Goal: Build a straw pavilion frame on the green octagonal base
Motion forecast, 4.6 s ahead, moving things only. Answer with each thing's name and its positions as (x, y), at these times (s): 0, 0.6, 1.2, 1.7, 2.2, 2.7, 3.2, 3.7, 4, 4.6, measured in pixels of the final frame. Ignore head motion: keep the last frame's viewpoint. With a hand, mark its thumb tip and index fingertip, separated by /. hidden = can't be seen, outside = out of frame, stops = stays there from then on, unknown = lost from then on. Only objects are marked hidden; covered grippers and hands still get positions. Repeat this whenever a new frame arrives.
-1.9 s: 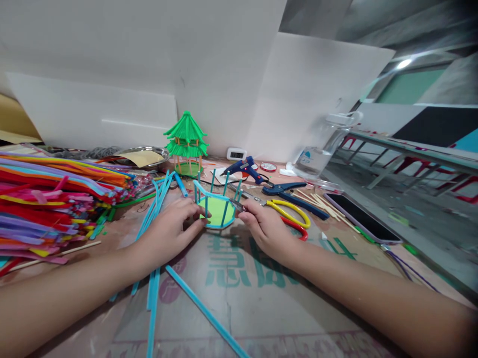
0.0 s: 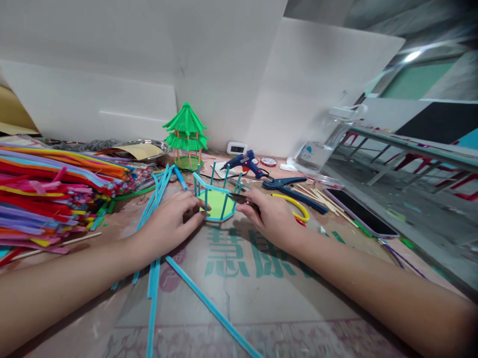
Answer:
pink thread snips: (243, 201) (243, 200) (242, 201) (243, 204) (239, 211) (225, 246) (226, 245) (225, 240) stops
left hand: (205, 212)/(204, 216) (205, 213)/(205, 215) (204, 212)/(204, 216) (204, 212)/(203, 216) (205, 212)/(204, 217) (202, 209)/(200, 215) (194, 192)/(200, 191) (204, 191)/(221, 179) (203, 193)/(221, 184) (201, 195)/(221, 188)
right hand: (236, 206)/(241, 206) (236, 205)/(240, 206) (238, 208)/(240, 207) (237, 213)/(240, 207) (236, 220)/(236, 214) (224, 255)/(224, 239) (223, 257)/(226, 240) (223, 247)/(223, 236) stops

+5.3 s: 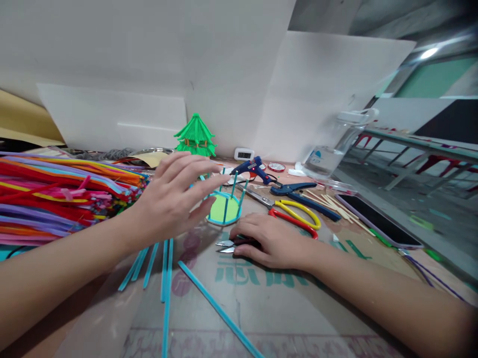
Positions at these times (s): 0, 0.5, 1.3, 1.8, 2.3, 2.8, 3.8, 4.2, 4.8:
long light blue straw: (218, 308) (218, 308) (218, 308) (218, 308) (218, 308) (218, 308) hidden hidden (254, 303)
left hand: (208, 194)/(228, 182) (199, 181)/(207, 186) (209, 188)/(210, 186) (208, 187)/(207, 184) (208, 187)/(206, 187) (208, 186)/(211, 184) (216, 214)/(213, 217) (215, 209)/(210, 215) (191, 256)/(194, 265)
right hand: (233, 252)/(232, 243) (233, 252)/(231, 242) (233, 252)/(231, 242) (234, 252)/(231, 242) (233, 252)/(231, 242) (233, 252)/(230, 242) (237, 237)/(235, 240) stops

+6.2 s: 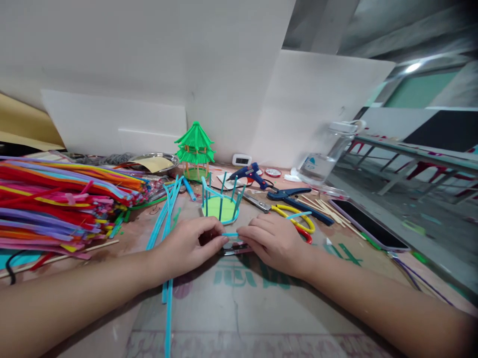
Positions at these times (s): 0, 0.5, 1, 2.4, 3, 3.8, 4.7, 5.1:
long light blue straw: (288, 218) (246, 215) (235, 185) (229, 199) (228, 201) (257, 204) (248, 204) (246, 203)
left hand: (227, 238)/(222, 243) (221, 226)/(219, 230) (228, 216)/(225, 184) (211, 202)/(216, 195) (208, 205)/(215, 203) (209, 205)/(214, 203) (210, 205)/(215, 204) (218, 216)/(233, 200)
right hand: (245, 234)/(239, 237) (253, 214)/(250, 217) (240, 181)/(235, 186) (238, 200)/(225, 201) (239, 202)/(225, 204) (245, 203)/(242, 207) (244, 206)/(240, 207) (245, 202)/(241, 208)

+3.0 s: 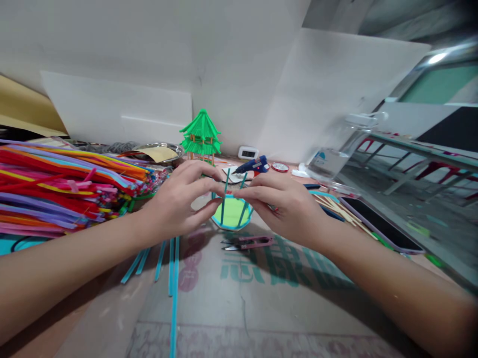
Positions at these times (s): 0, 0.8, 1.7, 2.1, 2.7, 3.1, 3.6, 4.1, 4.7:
long light blue straw: (238, 195) (268, 199) (258, 198) (257, 197) (260, 200) (255, 203) (244, 213) (334, 169) (333, 161)
red and yellow scissors: (303, 213) (303, 213) hidden hidden hidden hidden hidden hidden (291, 217)
left hand: (216, 198)/(223, 196) (217, 197)/(222, 196) (218, 198)/(224, 197) (227, 210)/(244, 194) (238, 223)/(254, 204) (242, 217)/(255, 206) (241, 211)/(237, 217) (214, 167)/(211, 171) (218, 159)/(212, 168)
right hand: (249, 196)/(234, 198) (255, 197)/(252, 202) (254, 200)/(250, 201) (256, 196)/(251, 202) (260, 196)/(255, 205) (257, 198)/(258, 208) (247, 216)/(247, 216) (268, 233)/(272, 240) (292, 216)/(275, 198)

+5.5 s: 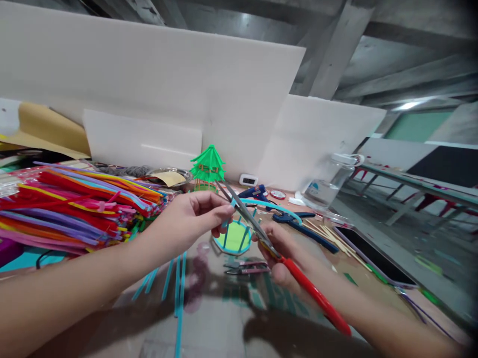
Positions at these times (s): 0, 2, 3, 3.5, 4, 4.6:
long light blue straw: (269, 205) (243, 256) stops
short light blue straw piece: hidden (234, 208) (230, 202) (211, 207) (214, 210) hidden
red and yellow scissors: (278, 257) (282, 239) (298, 257) stops
dark blue hot glue gun: (255, 192) (255, 192) (255, 192) (255, 193) (279, 169) (293, 204)
left hand: (237, 208)/(226, 221) (234, 215)/(228, 220) (226, 208)/(223, 206) (210, 211)/(208, 216) (215, 213)/(212, 219) (222, 234)/(217, 242)
right hand: (268, 275)/(255, 248) (264, 242)/(263, 231) (282, 220)/(285, 222) (255, 205)/(259, 197) (269, 179)/(265, 182) (284, 215)/(280, 218)

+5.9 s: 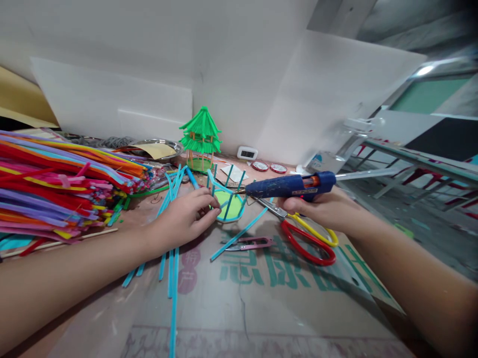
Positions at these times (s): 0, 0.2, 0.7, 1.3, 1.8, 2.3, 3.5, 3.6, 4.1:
short light blue straw piece: hidden hidden hidden hidden hidden hidden (209, 186) (214, 180) (243, 176)
dark blue hot glue gun: (295, 184) (293, 186) (293, 185) (294, 186) (293, 186) (308, 174) (253, 166) (254, 166) (261, 161)
left hand: (218, 209)/(215, 216) (218, 210)/(216, 216) (218, 209)/(216, 215) (218, 209)/(216, 216) (218, 209)/(215, 216) (215, 208)/(212, 215) (200, 190)/(204, 191) (205, 185)/(211, 184) (233, 178)/(222, 183)

